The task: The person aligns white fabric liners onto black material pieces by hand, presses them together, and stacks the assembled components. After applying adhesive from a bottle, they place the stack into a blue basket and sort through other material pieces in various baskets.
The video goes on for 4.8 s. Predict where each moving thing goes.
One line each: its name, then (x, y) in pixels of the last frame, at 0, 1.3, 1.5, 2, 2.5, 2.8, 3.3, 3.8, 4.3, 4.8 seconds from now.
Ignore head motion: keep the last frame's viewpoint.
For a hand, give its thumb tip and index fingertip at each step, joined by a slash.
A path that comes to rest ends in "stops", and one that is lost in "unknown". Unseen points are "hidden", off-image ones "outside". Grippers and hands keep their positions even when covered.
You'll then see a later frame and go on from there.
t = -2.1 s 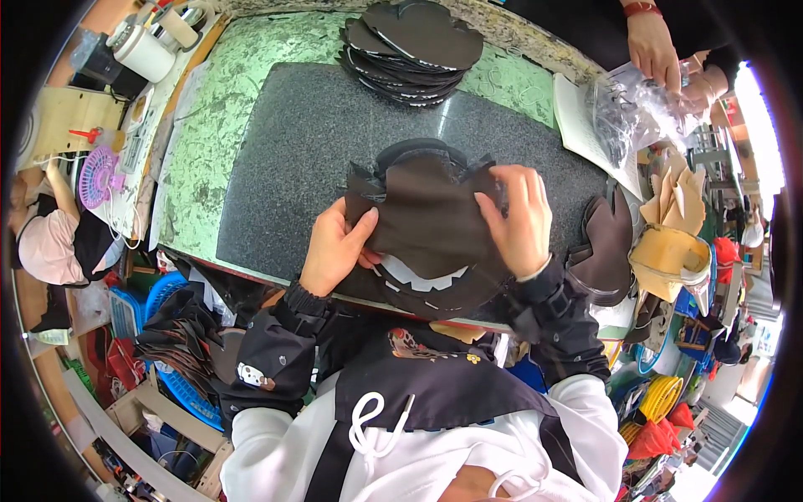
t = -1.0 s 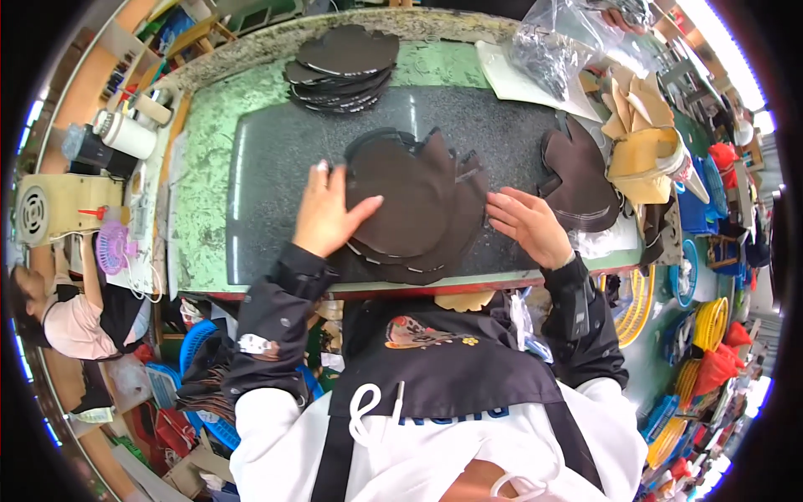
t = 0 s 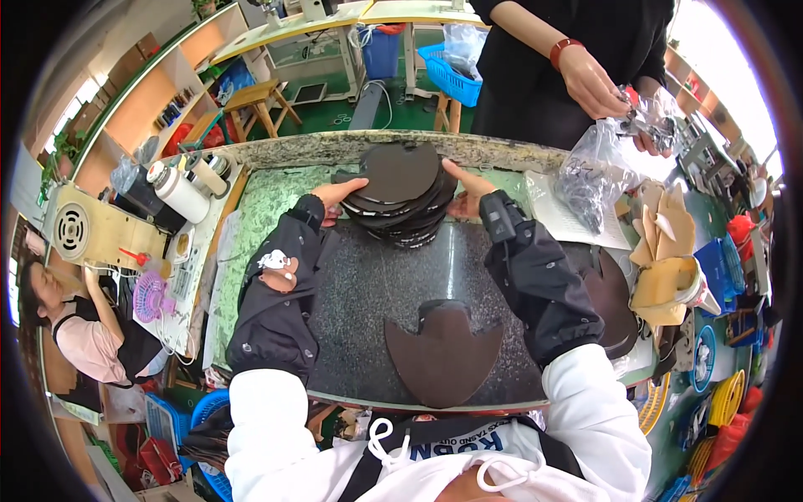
tall stack of dark brown cut pieces: (399, 213) (455, 329) (449, 335) (468, 402) (309, 466) outside outside outside outside (238, 460)
bundle of gray panels with orange edges: (211, 442) (211, 442) (211, 442) (211, 442) (211, 442) (211, 442) (236, 455) (247, 446) (205, 415) (188, 302)
left hand: (363, 186)/(349, 192) (424, 373)/(380, 323) (416, 388)/(402, 344) (440, 466)/(431, 415) outside/(313, 482) outside outside outside outside (260, 474)/(241, 460)
right hand: (447, 169)/(450, 182) (493, 372)/(492, 324) (487, 385)/(495, 324) (523, 431)/(503, 415) (412, 440)/(385, 416) (257, 443)/(247, 419) (210, 452)/(200, 414) (220, 442)/(221, 422) (178, 381)/(177, 378) (130, 223)/(129, 214)

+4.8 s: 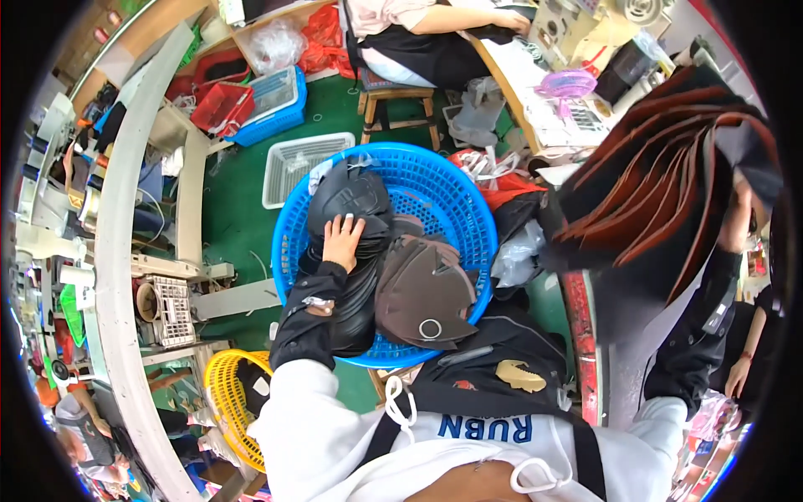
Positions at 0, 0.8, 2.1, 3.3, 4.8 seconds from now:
tall stack of dark brown cut pieces: (349, 213) (377, 210) stops
bundle of gray panels with orange edges: (659, 188) (692, 241) (623, 332) (648, 342) (628, 349)
left hand: (349, 249)/(362, 220) (657, 260)/(680, 152) (604, 322)/(594, 304) (619, 375)/(621, 355) (658, 333)/(650, 296)
right hand: (734, 173)/(725, 152) (734, 349)/(733, 338) (662, 377)/(672, 334) (647, 382)/(688, 353) (628, 461)/(631, 466)

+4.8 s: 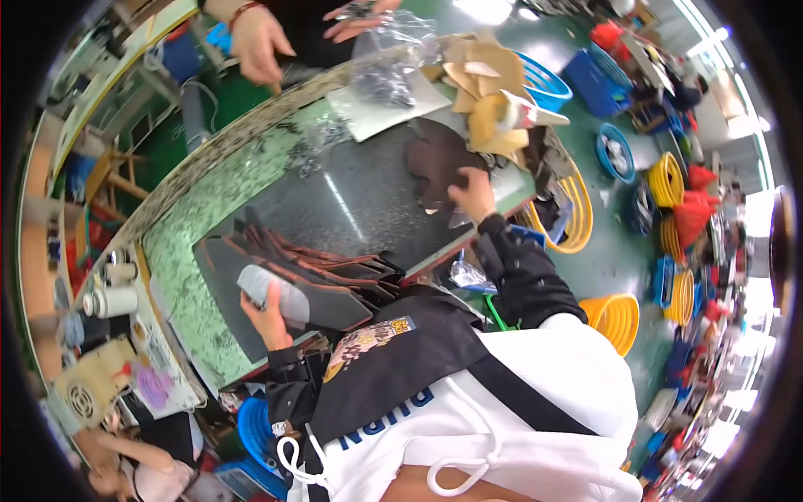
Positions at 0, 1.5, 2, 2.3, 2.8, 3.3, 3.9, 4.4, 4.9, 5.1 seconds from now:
bundle of gray panels with orange edges: (301, 282) (286, 295) (285, 290) (293, 290) (294, 276) (310, 255) (302, 249) (307, 255) stops
thin pile of brown winged pieces: (442, 161) (539, 129) stops
yellowish glue bottle with cone nozzle: (504, 122) (504, 122) (504, 122) (487, 118) (409, 177) (397, 194) hidden hidden (419, 159) (419, 159)
scalloped cardboard template: hidden (461, 223) (522, 147) (523, 141) (524, 131) stops
clear plastic bag: hidden hidden hidden hidden hidden hidden (258, 392) (217, 401) (212, 331) (188, 336)
left hand: (270, 285)/(245, 284) (251, 284)/(230, 287) (254, 282)/(233, 285) (256, 284)/(233, 289) (271, 276)/(246, 281) (258, 293)/(255, 281) (266, 389)/(261, 391) (210, 414)/(214, 411) (183, 370)/(187, 370) (174, 368)/(183, 362)
right hand: (446, 186)/(457, 172) (515, 180)/(526, 168) (539, 147)/(538, 142) (509, 97)/(504, 89) (387, 214)/(393, 203) (383, 235)/(377, 183) (281, 264)/(249, 239) (247, 291)/(224, 274) (219, 248)/(219, 247) (205, 250)/(207, 249)

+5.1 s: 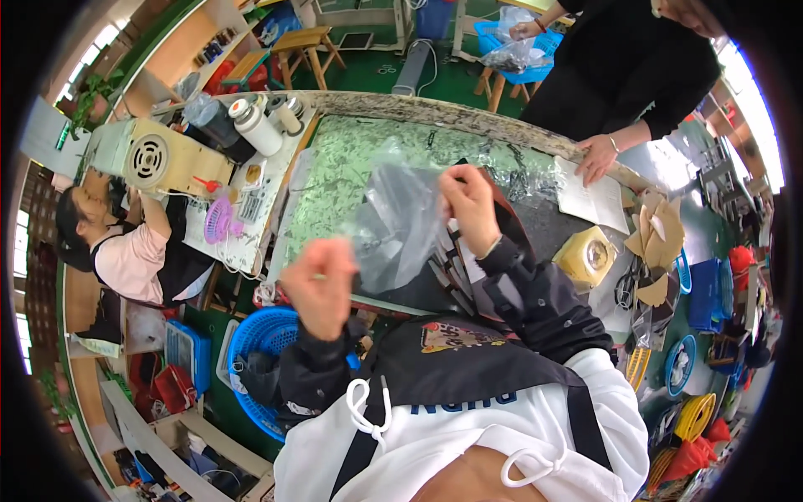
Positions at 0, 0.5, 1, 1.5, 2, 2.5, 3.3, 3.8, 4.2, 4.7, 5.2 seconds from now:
clear plastic bag: (395, 226) (343, 192) (362, 147) (412, 137) (428, 141) (396, 131) (365, 140) (361, 156) (285, 267) (306, 234) (305, 303)
handful of small metal rings: hidden (490, 165) (490, 165) (498, 162) (440, 150) (383, 134) (365, 150) hidden hidden hidden hidden
left hand: (323, 234)/(330, 237) (306, 178)/(303, 184) (336, 141)/(332, 141) (387, 132)/(409, 115) (428, 144)/(441, 108) (370, 136)/(372, 100) (338, 154)/(340, 115) (317, 174)/(310, 123) (242, 288)/(239, 275) (330, 321)/(326, 324) (317, 329)/(305, 322)
right hand: (441, 180)/(440, 180) (491, 151)/(516, 126) (476, 176)/(495, 146) (497, 164)/(497, 154) (444, 128)/(432, 128) (504, 163)/(485, 129) (426, 152)/(420, 145) (350, 168)/(334, 141) (307, 227)/(288, 220) (298, 194)/(288, 185) (301, 287)/(296, 286)

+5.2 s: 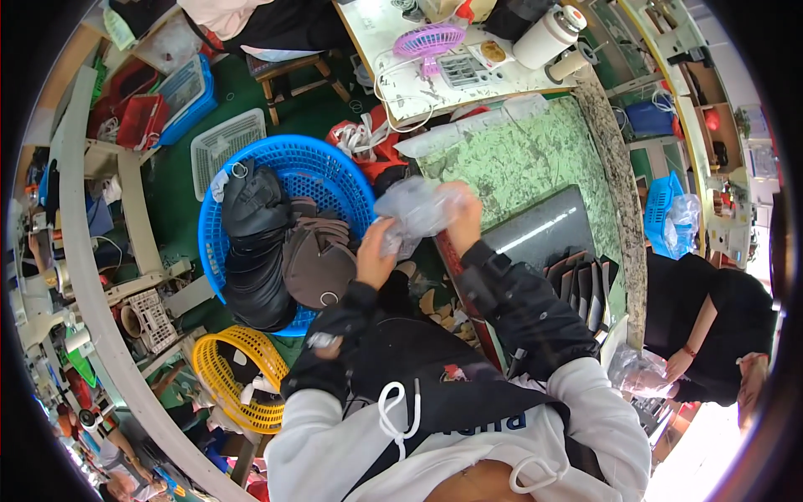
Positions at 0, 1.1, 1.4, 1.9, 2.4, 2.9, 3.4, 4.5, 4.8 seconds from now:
clear plastic bag: (417, 211) (650, 264) (664, 336) (665, 336) (648, 284) (620, 276) (616, 278) (620, 284) (620, 284)
left hand: (392, 238)/(386, 220) (636, 182)/(635, 191) (694, 294)/(685, 298) (689, 285)/(676, 286) (673, 264)/(680, 256) (595, 257)/(616, 257) (599, 264)/(612, 257) (634, 476)/(616, 501) (610, 495)/outside
right hand: (439, 199)/(434, 191) (655, 308)/(652, 298) (652, 343)/(664, 337) (662, 355)/(665, 353) (610, 281)/(632, 282) (592, 276)/(618, 276) (604, 274)/(613, 275) (595, 322)/(603, 314) (577, 343)/(585, 334)

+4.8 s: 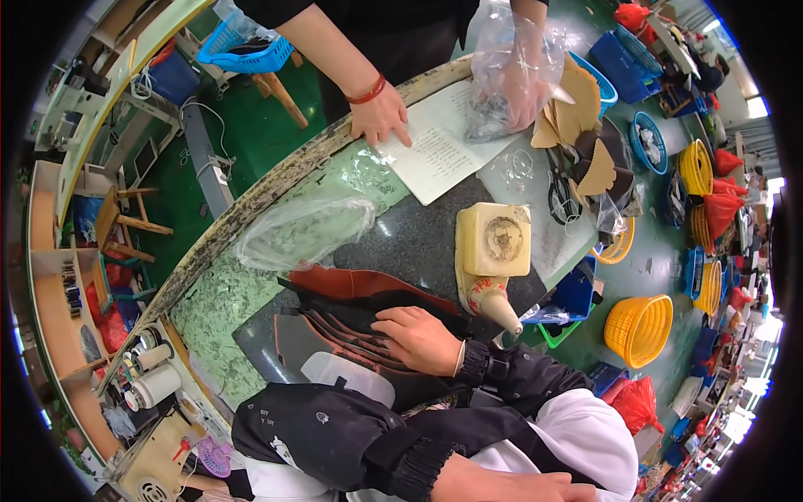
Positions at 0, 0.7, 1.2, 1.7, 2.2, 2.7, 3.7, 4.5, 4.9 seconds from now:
left hand: outside outside outside (336, 452)/(320, 456) (321, 454)/(318, 450) (449, 409)/(449, 399) (553, 371)/(548, 369) (596, 252)/(594, 254) (586, 247)/(586, 248)
right hand: (389, 342)/(377, 325) (495, 343)/(474, 316) (555, 375)/(537, 350) (411, 459)/(377, 457) (436, 454)/(424, 445) (516, 373)/(521, 371) (576, 409)/(574, 407) (648, 268)/(645, 266) (653, 229)/(651, 228)

